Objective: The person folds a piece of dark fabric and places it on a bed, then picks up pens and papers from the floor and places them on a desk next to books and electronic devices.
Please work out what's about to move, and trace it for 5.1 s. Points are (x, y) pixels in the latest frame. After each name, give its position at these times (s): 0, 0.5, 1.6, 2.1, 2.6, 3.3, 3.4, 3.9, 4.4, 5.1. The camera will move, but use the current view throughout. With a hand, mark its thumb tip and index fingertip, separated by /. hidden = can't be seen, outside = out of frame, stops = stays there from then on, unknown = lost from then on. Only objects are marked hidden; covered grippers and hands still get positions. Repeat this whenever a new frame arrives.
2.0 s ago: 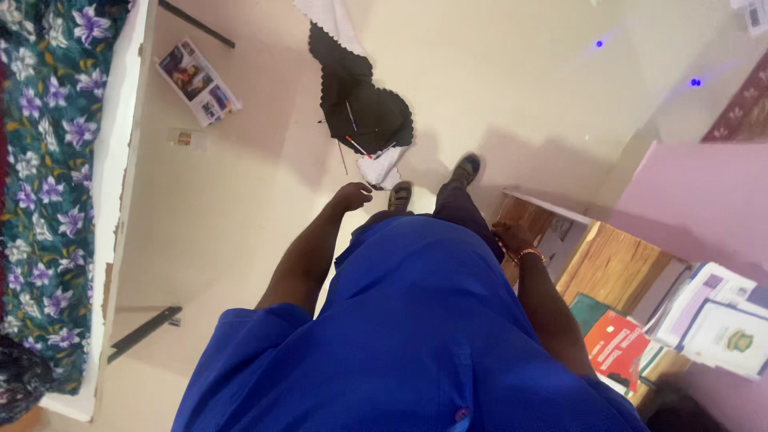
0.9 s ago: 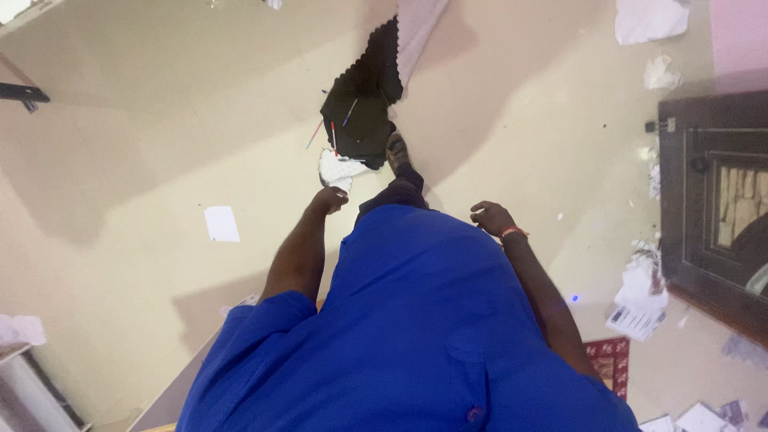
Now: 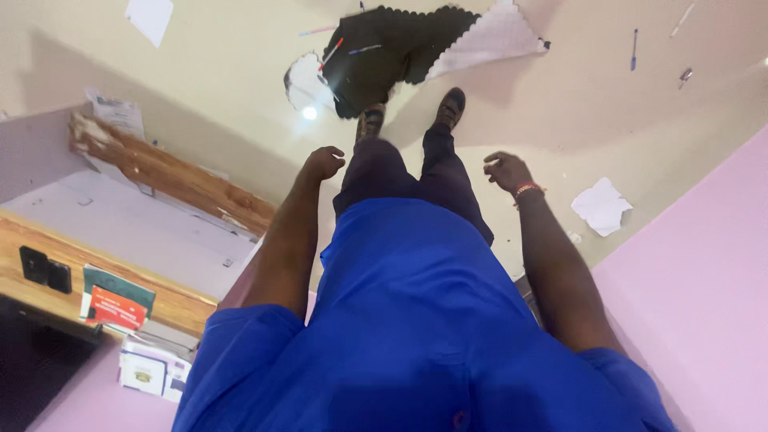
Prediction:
dark brown quilted fabric: (402, 46) (402, 46) (382, 79) (390, 108) (414, 126) (724, 67) outside outside outside hidden
left hand: (344, 162)/(342, 155) (392, 119)/(391, 113) (374, 87)/(371, 88) (337, 125)/(338, 123) (406, 154)/(413, 140) outside outside outside outside unknown
right hand: (486, 172)/(486, 166) (455, 89)/(455, 87) (398, 62)/(411, 66) (410, 74)/(422, 86) (438, 146)/(442, 105) outside outside outside unknown

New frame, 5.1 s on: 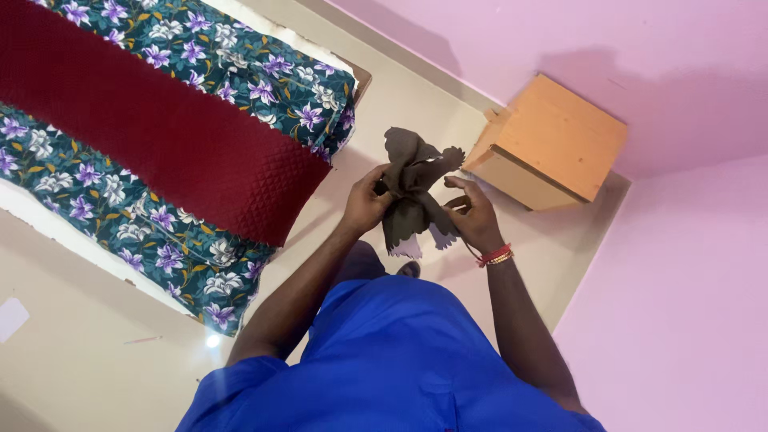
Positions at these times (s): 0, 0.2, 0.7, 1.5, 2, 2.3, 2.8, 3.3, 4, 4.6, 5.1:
dark brown quilted fabric: (414, 192) (423, 140) outside outside outside outside outside outside outside outside outside
left hand: (400, 190)/(399, 166) (409, 143)/(409, 115) outside outside outside outside outside outside outside outside outside
right hand: (443, 209)/(447, 177) (431, 164)/(442, 118) (434, 8)/outside outside outside outside outside outside outside outside outside

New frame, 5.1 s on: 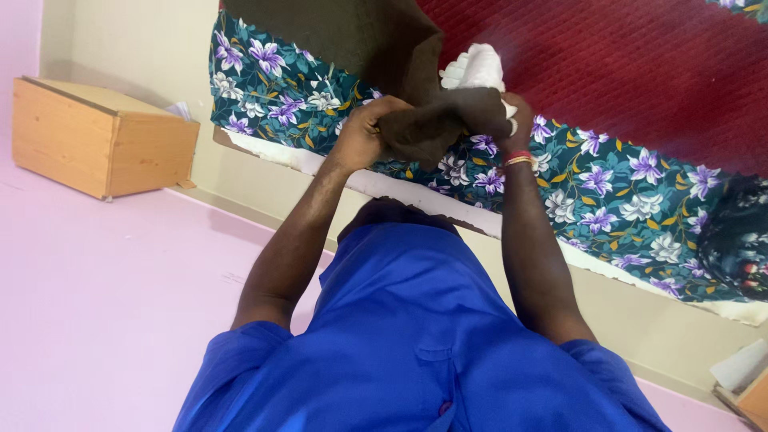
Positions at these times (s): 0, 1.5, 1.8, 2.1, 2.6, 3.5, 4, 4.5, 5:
dark brown quilted fabric: (402, 66) (656, 260) (739, 267) outside outside outside outside outside outside
left hand: (396, 133)/(410, 112) (743, 390)/(767, 353) outside outside outside outside outside outside outside
right hand: (489, 98)/(493, 86) outside outside outside outside outside outside outside outside

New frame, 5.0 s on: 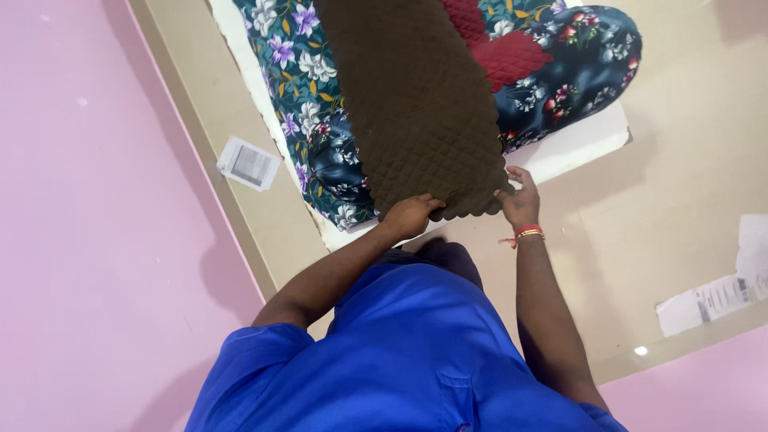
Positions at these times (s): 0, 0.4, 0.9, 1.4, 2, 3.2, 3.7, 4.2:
dark brown quilted fabric: (414, 96) (425, 110) (424, 119) (422, 34) stops
left hand: (423, 215)/(443, 205) (429, 220)/(441, 212) (446, 248)/(450, 234) (393, 319)/(385, 310) (320, 389)/(317, 378) (176, 283)/(181, 276) (109, 169)/(118, 163) (61, 88)/(73, 88)
right hand: (494, 194)/(509, 169) (502, 197)/(498, 170) (521, 213)/(516, 196) (511, 270)/(507, 261) (393, 312)/(391, 305) (241, 235)/(242, 231) (213, 165)/(217, 163) (198, 84)/(193, 77)

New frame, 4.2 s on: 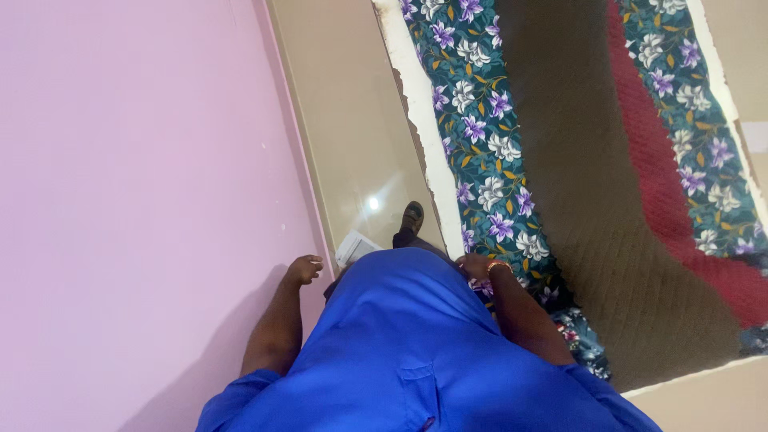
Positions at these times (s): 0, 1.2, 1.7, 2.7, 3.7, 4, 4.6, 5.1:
dark brown quilted fabric: (588, 180) (588, 180) (588, 180) outside outside (521, 110) stops
left hand: (327, 263)/(327, 256) (288, 26)/(290, 29) outside outside outside outside outside outside
right hand: (456, 279)/(447, 267) (393, 63)/(393, 68) outside outside outside outside outside outside

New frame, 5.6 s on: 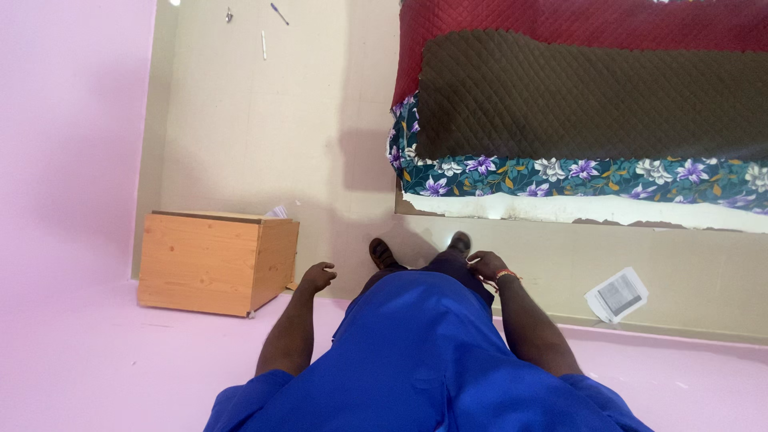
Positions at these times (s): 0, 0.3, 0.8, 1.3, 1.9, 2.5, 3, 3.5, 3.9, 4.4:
left hand: (340, 273)/(336, 264) (351, 273)/(348, 265) (375, 270)/(370, 259) (380, 274)/(374, 264) (350, 282)/(346, 273) (250, 239)/(251, 230) (262, 224)/(263, 220) (255, 110)/(256, 107) (262, 108)/(262, 108) (242, 27)/(245, 30)
right hand: (464, 265)/(463, 260) (474, 270)/(474, 263) (496, 274)/(494, 266) (502, 279)/(500, 272) (486, 265)/(484, 257) (367, 226)/(368, 219) (359, 190)/(360, 186) (365, 99)/(364, 95) (380, 99)/(381, 99) (352, 20)/(350, 22)

